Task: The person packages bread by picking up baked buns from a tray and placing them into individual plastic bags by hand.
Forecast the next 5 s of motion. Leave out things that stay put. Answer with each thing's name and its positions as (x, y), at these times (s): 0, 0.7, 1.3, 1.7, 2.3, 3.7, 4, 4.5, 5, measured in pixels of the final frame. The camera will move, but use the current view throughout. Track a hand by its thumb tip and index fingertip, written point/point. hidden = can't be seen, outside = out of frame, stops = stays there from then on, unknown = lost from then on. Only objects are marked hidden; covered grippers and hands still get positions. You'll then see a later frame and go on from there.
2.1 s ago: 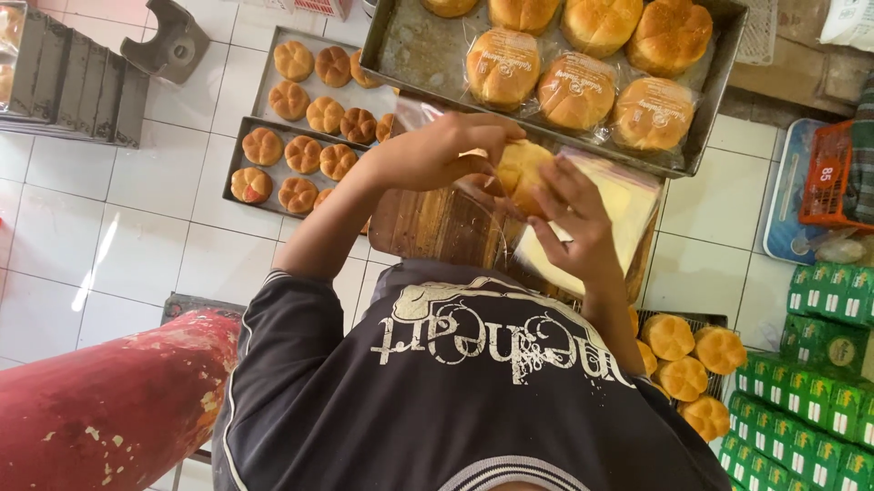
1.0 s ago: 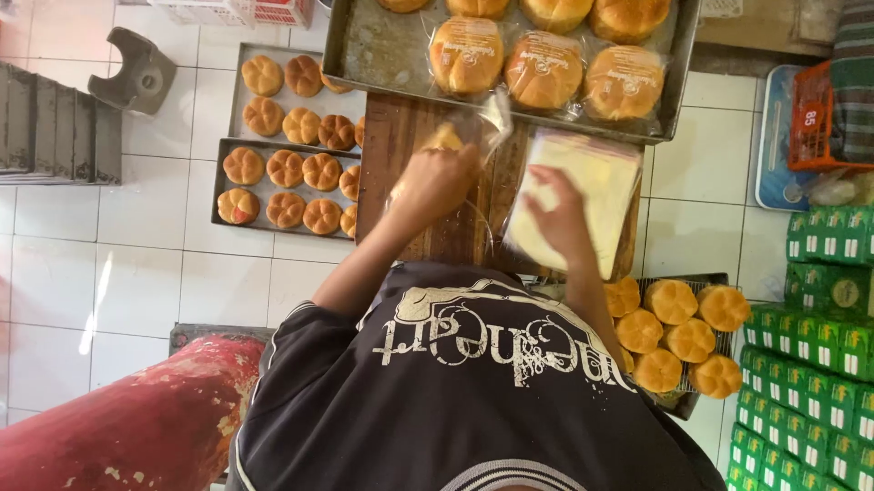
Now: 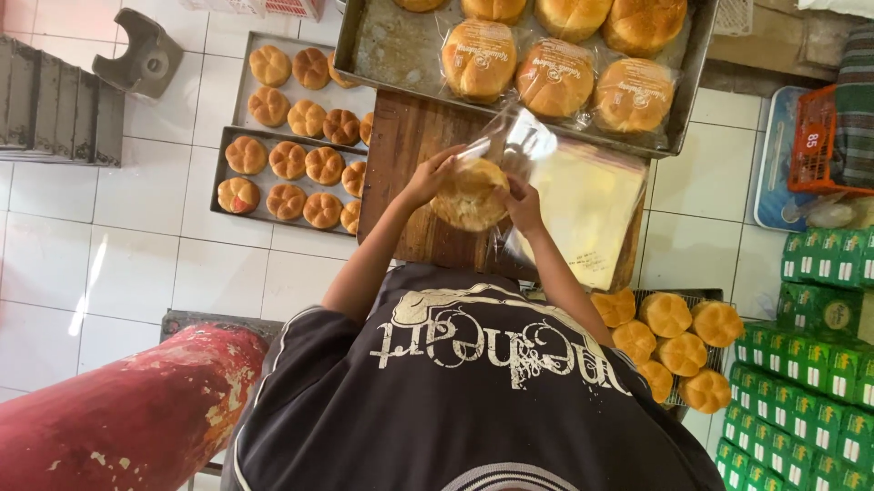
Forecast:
round golden bun: (471, 194) (482, 229) (482, 237) (486, 235) (487, 235) (470, 215) (471, 217) (471, 216) (431, 160)
clear printed plastic bag: (489, 175) (483, 216) (484, 236) (504, 230) (492, 230) (469, 212) (469, 216) (469, 216) (430, 157)
left hand: (454, 158)/(462, 145) (465, 176)/(468, 167) (479, 201)/(487, 168) (475, 207)/(485, 188) (460, 201)/(471, 182) (435, 173)/(444, 165) (431, 183)/(436, 186) (443, 194)/(443, 191) (417, 123)/(411, 118)
right hand: (497, 190)/(501, 175) (492, 167)/(495, 157) (492, 169)/(496, 167) (689, 137)/(688, 144) (532, 227)/(529, 205) (520, 177)/(507, 169) (529, 194)/(521, 198) (513, 199)/(513, 195) (488, 158)/(482, 137)

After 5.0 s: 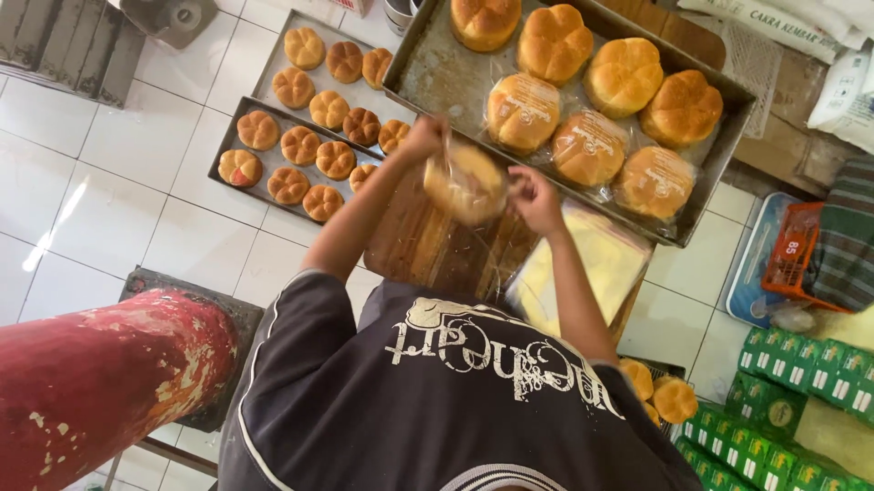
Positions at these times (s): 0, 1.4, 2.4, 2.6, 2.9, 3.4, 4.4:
round golden bun: (464, 184) (443, 64) (434, 68) stops
clear printed plastic bag: (464, 181) (443, 64) (434, 66) stops
clear printed plastic bag: hidden hidden hidden hidden hidden (566, 263) (570, 246)
stack of clear plastic bags: (580, 276) (580, 276) (567, 252) (568, 254) (567, 258) (567, 265) (558, 255)
left hand: (446, 142)/(441, 136) (465, 106)/(474, 77) (476, 137)/(475, 129) (476, 151)/(476, 143) (454, 133)/(461, 128) (497, 209)/(501, 194) (568, 209)/(583, 166)
right hand: (510, 195)/(509, 173) (613, 286)/(612, 274) (565, 270)/(614, 285) (566, 270)/(612, 279) (568, 276)/(611, 285) (568, 286)/(584, 281) (600, 267)/(602, 263)

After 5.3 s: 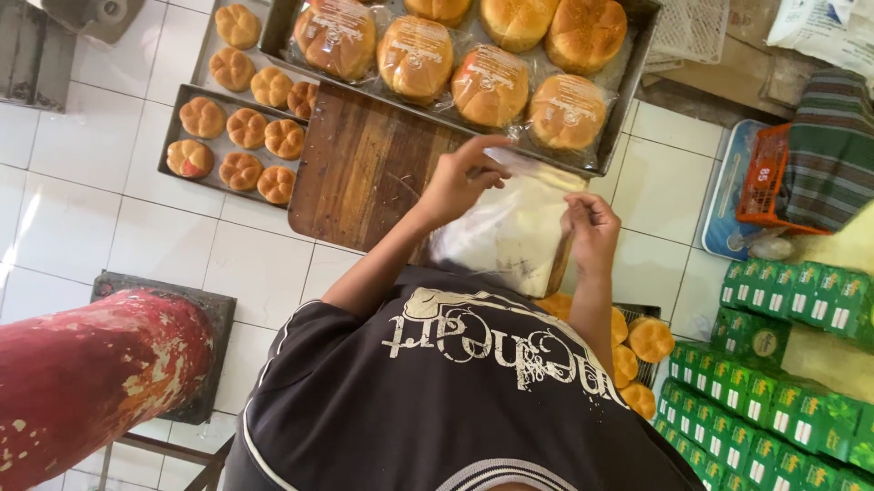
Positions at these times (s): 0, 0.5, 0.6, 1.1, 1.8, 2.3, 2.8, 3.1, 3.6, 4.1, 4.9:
round golden bun: (586, 33) (586, 33) (586, 33) (586, 33) (586, 33) (586, 33) (586, 33) (586, 33) (586, 33) (586, 33) (570, 16)
clear printed plastic bag: (503, 218) (489, 212) (485, 209) (459, 229) (444, 220) (478, 196) (463, 124) (466, 120) (412, 200) (382, 189) (373, 211)
left hand: (499, 178)/(506, 140) (464, 146)/(468, 161) (454, 141)/(459, 152) (470, 192)/(457, 191) (440, 178)/(444, 169) (421, 113)/(413, 96) (505, 200)/(505, 175) (472, 166)/(475, 162) (448, 170)/(458, 166) (366, 172)/(375, 151) (334, 184)/(354, 167)
right hand: (572, 200)/(565, 199) (564, 178)/(549, 187) (552, 174)/(542, 174) (472, 207)/(486, 180) (488, 183)/(492, 181) (507, 174)/(503, 181) (528, 181)/(516, 177) (475, 191)/(486, 158) (447, 216)/(439, 210) (559, 103)/(556, 101) (620, 24)/(595, 25)

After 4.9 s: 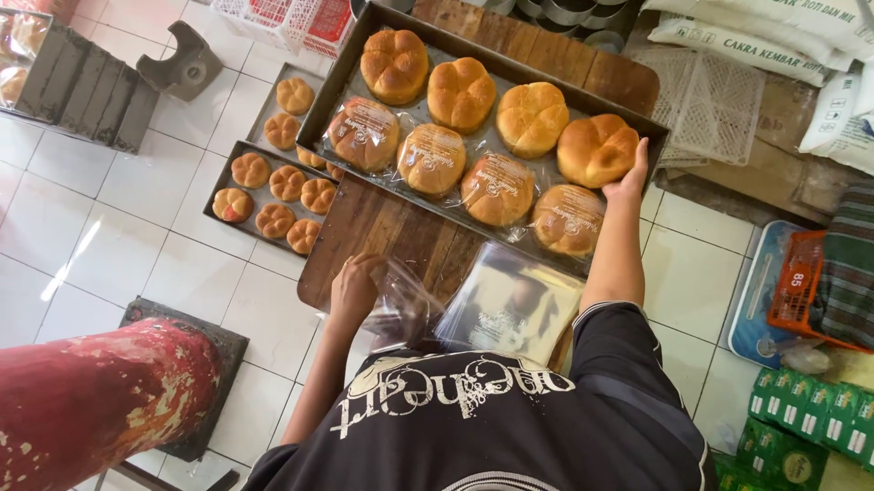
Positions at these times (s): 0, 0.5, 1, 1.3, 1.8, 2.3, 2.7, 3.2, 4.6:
round golden bun: (598, 150) (620, 185) (466, 341) (461, 356) (408, 420) (261, 427) (288, 402) (400, 338) (432, 413)
clear printed plastic bag: (399, 300) (396, 222) (455, 227) (411, 232) (448, 173) (395, 264) (434, 274) (450, 274) (488, 309)
left hand: (364, 276)/(384, 261) (367, 232)/(381, 201) (442, 240)/(463, 206) (459, 281)/(483, 240) (488, 317)/(526, 319) (433, 269)/(447, 223) (443, 277)/(459, 230) (465, 299)/(501, 272) (480, 287)/(489, 274)
right hand: (649, 137)/(625, 132) (670, 200)/(656, 165) (548, 271)/(517, 253) (576, 289)/(550, 267) (586, 323)/(563, 278) (501, 291)/(483, 263) (521, 293)/(551, 264) (470, 312)/(488, 264) (502, 273)/(511, 272)

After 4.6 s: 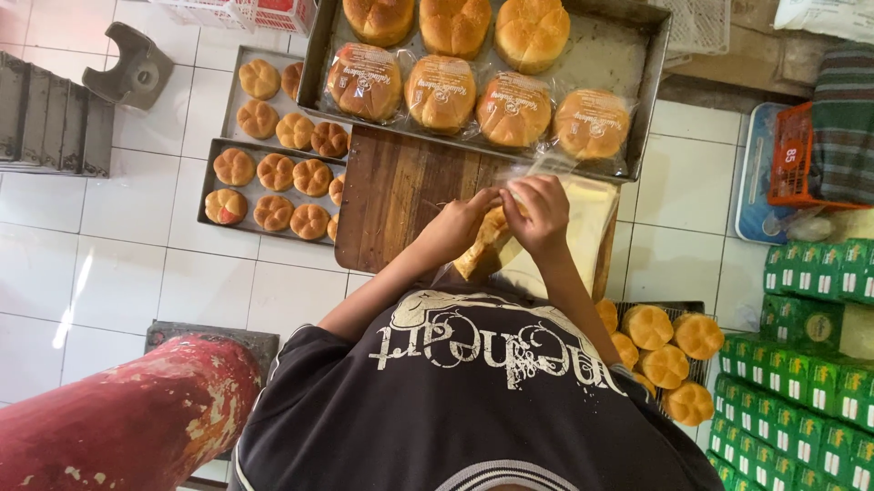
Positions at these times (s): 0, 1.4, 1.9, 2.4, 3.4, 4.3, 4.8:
round golden bun: (483, 240) (499, 250) (470, 218) (456, 226) (454, 211) (447, 214) (496, 193)
clear printed plastic bag: (498, 229) (521, 232) (482, 218) (458, 221) (452, 211) (447, 211) (495, 190)
left hand: (486, 210)/(493, 196) (480, 219)/(499, 185) (459, 218)/(464, 179) (434, 180)/(447, 163) (424, 164)/(430, 168) (425, 179)/(426, 172) (469, 158)/(475, 153)
right hand: (507, 189)/(515, 184) (722, 158)/(716, 152) (765, 218)/(746, 220) (504, 211)/(509, 201) (519, 193)/(513, 197) (499, 201)/(505, 186) (564, 188)/(560, 183)

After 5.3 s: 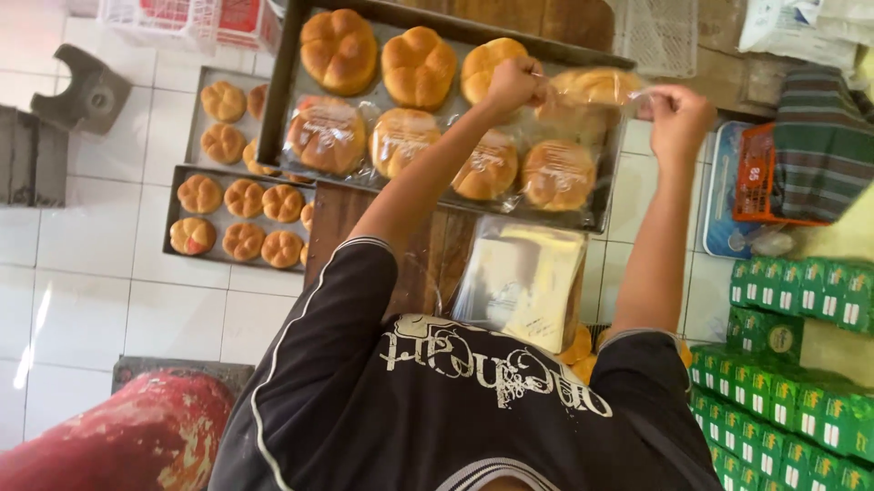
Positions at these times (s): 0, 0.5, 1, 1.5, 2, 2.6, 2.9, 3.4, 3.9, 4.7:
round golden bun: (591, 95) (577, 72) stops
clear printed plastic bag: (591, 95) (577, 70) stops
clear printed plastic bag: hidden hidden hidden hidden (518, 239) (520, 243) (509, 256) (479, 251) (466, 259) (501, 83)
left hand: (542, 82)/(545, 80) (528, 161)/(537, 147) (485, 219)/(495, 205) (484, 225)/(488, 197) (496, 215)/(502, 205) (525, 239)/(510, 231) (509, 226)/(508, 220) (469, 241)/(483, 228) (457, 218)/(460, 200) (469, 231)/(474, 210)
right hand: (655, 94)/(647, 88) (620, 170)/(620, 166) (608, 256)/(607, 251) (574, 232)/(582, 232) (522, 238)/(559, 218) (530, 244)/(563, 218) (494, 252)/(508, 224) (516, 240)/(530, 207) (508, 247)/(518, 221) (488, 201)/(483, 201)

